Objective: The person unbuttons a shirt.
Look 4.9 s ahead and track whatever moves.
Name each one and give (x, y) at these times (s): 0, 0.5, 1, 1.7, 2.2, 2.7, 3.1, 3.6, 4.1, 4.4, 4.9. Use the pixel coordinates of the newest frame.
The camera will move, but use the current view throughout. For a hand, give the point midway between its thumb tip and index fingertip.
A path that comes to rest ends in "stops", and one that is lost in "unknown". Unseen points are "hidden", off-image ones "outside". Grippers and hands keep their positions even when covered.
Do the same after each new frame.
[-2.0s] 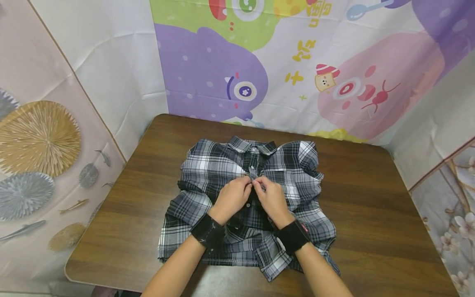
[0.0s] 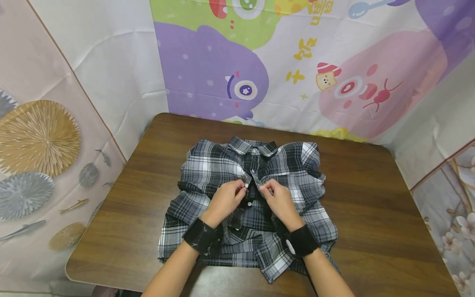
left hand: (243, 188) (236, 194) (234, 197) (234, 194) (234, 194) (235, 195) (235, 195) (236, 197) (247, 186) (252, 180) (250, 181)
right hand: (258, 187) (264, 199) (262, 201) (247, 176) (249, 177) (250, 174) (251, 172) (252, 178) stops

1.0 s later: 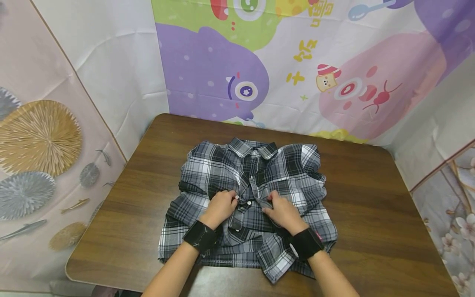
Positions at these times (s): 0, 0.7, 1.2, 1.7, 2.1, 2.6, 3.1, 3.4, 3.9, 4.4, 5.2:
left hand: (234, 198) (235, 195) (235, 195) (235, 196) (235, 196) (236, 198) (247, 187) (252, 181) stops
right hand: (262, 202) (247, 177) (249, 178) (251, 175) (251, 173) (252, 179) (254, 180) stops

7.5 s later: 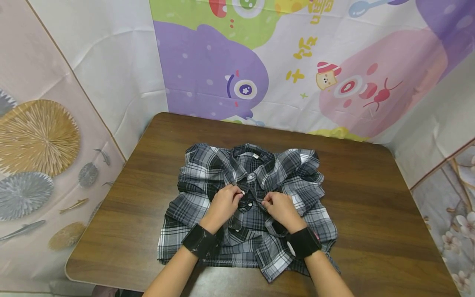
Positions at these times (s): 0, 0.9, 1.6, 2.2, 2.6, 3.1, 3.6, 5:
left hand: (240, 192) (241, 193) (240, 190) (239, 193) (246, 180) (250, 170) (248, 174) (248, 178)
right hand: (260, 200) (246, 180) (253, 175) stops

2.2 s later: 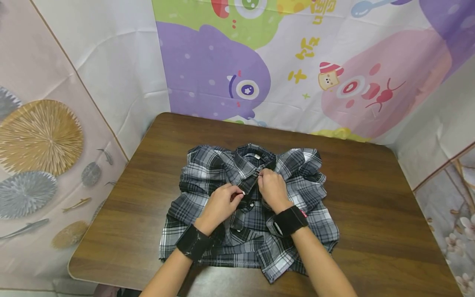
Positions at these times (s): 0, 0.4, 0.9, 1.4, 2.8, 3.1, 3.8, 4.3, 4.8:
left hand: (241, 193) (247, 181) (252, 170) (250, 174) stops

